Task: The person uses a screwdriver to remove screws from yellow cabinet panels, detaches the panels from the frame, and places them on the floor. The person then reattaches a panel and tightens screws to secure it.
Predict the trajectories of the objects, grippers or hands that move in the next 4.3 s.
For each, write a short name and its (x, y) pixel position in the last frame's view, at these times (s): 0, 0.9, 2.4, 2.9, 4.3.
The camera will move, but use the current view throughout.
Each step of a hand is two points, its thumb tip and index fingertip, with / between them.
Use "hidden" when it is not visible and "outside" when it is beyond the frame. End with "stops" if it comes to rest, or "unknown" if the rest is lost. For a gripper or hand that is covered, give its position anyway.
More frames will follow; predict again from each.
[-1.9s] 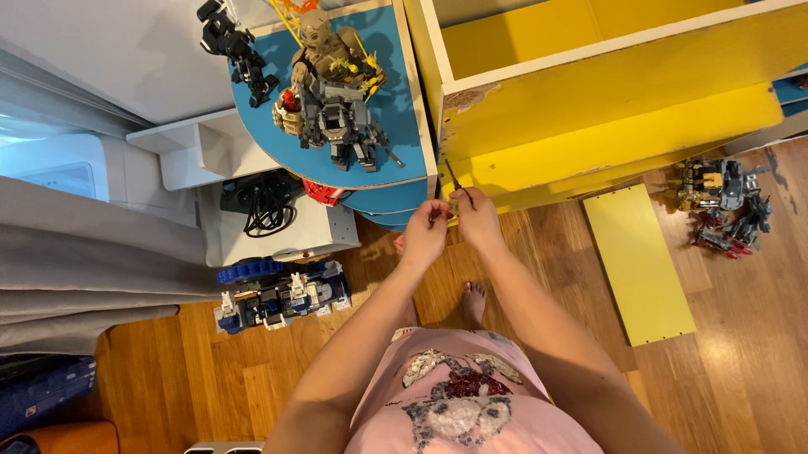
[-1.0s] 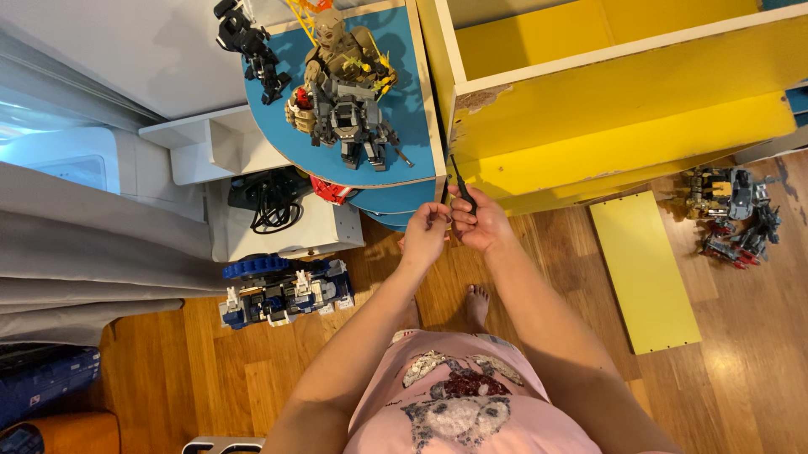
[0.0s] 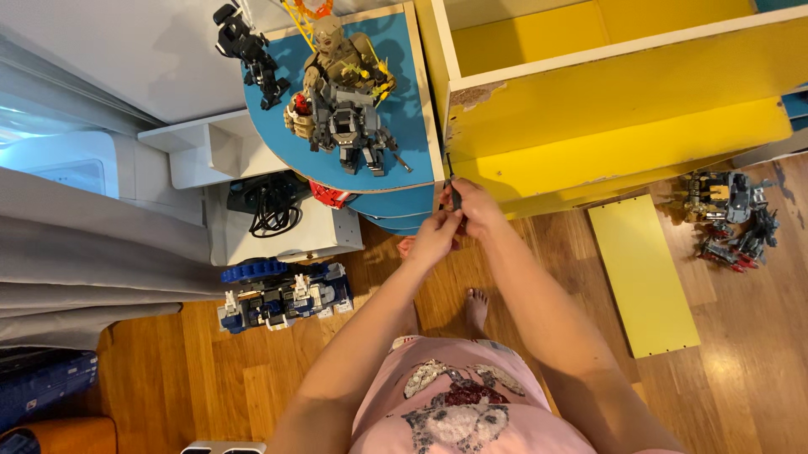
left hand: (457, 212)/(462, 225) (448, 218)/(467, 210) (455, 206)/(471, 226) (451, 231)/(443, 241) (457, 188)/(457, 163)
right hand: (455, 178)/(449, 191) (451, 199)/(451, 212) (460, 190)/(451, 203) (457, 190)/(456, 204) (457, 198)/(445, 199)

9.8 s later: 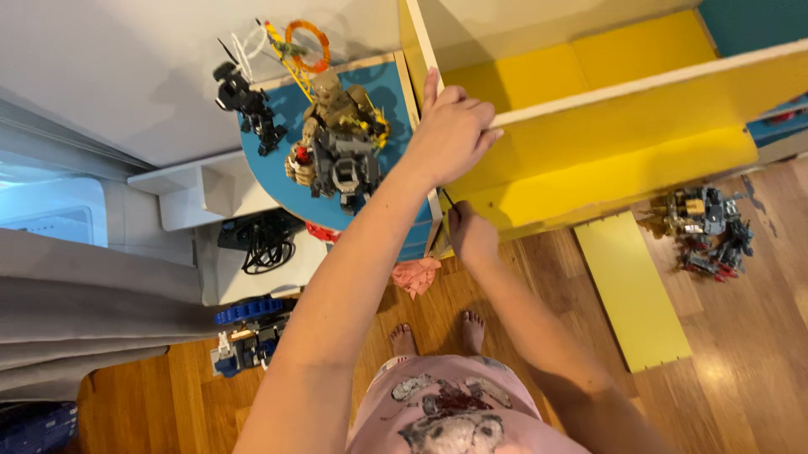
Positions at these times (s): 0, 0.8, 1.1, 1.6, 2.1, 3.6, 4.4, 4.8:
right hand: (458, 207)/(460, 213) (462, 207)/(459, 220) (454, 210)/(457, 219) (457, 203)/(452, 213) (457, 213)/(453, 214) (452, 214)/(443, 222) (455, 209)/(456, 211) (454, 213)/(445, 217)

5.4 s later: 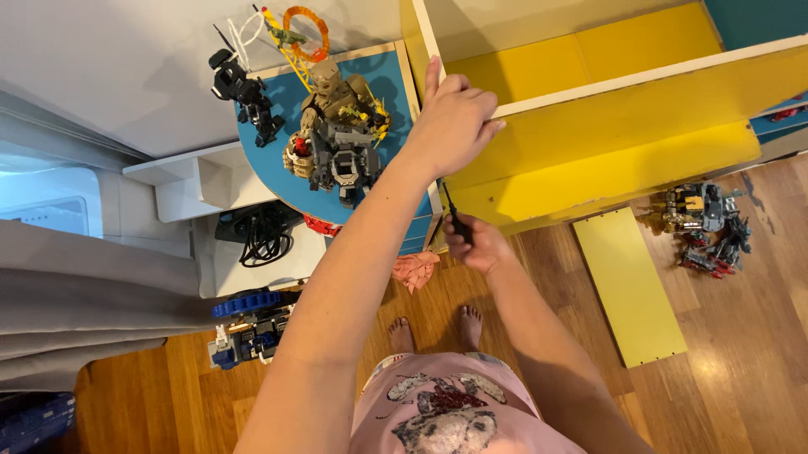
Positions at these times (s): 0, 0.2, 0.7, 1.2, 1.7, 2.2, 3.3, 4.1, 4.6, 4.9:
left hand: (499, 124)/(481, 122) (500, 127)/(482, 123) (503, 127)/(484, 124) (503, 125)/(484, 124) (502, 126)/(483, 121) (469, 229)/(467, 221) (462, 223)/(475, 229) (442, 212)/(462, 236) (457, 217)/(462, 219) (440, 217)/(457, 240)
right hand: (461, 212)/(455, 220) (459, 215)/(459, 222) (451, 213)/(452, 219) (456, 205)/(449, 214) (460, 207)/(454, 210) (453, 207)/(444, 200) (459, 210)/(455, 216) (460, 210)/(454, 213) (447, 210)/(448, 211) (455, 205)/(442, 214)

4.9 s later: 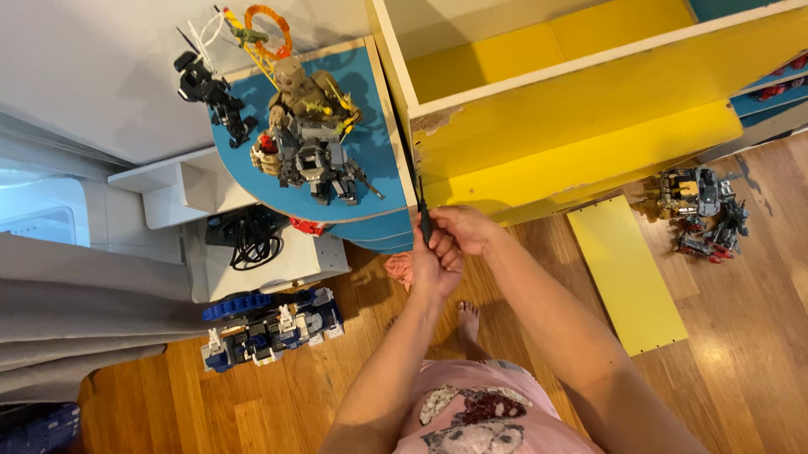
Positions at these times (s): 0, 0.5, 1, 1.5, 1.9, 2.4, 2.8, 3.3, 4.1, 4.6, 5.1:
left hand: (416, 224)/(434, 246) (436, 224)/(443, 231) (429, 224)/(448, 237) (436, 229)/(447, 230) (432, 224)/(448, 232) (424, 216)/(442, 231) (435, 225)/(438, 233) (431, 225)/(446, 236) (435, 226)/(438, 225) (427, 227)/(448, 240) (425, 229)/(440, 236)

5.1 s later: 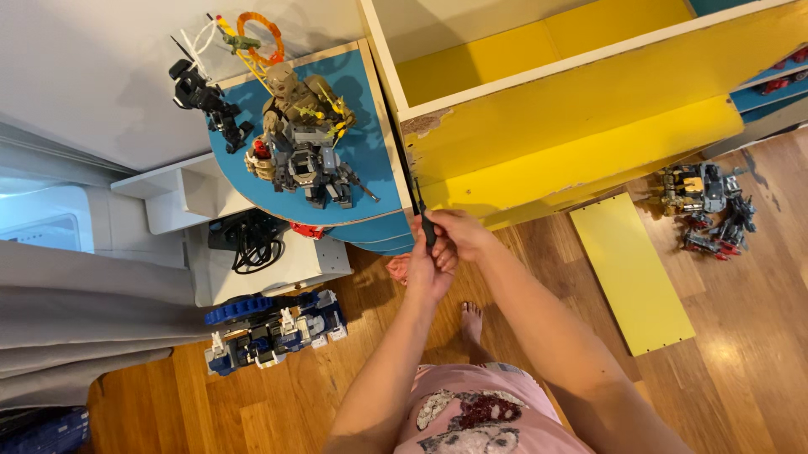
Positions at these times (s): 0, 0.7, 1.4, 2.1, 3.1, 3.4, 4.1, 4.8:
left hand: (422, 230)/(438, 237) (437, 234)/(444, 245) (435, 238)/(437, 250) (423, 233)/(440, 242) (436, 241)/(443, 250) (432, 235)/(442, 243) (433, 230)/(442, 241) (437, 238)/(439, 243)
right hand: (426, 210)/(415, 221) (419, 220)/(432, 227) (421, 218)/(421, 225) (430, 218)/(424, 221) stops

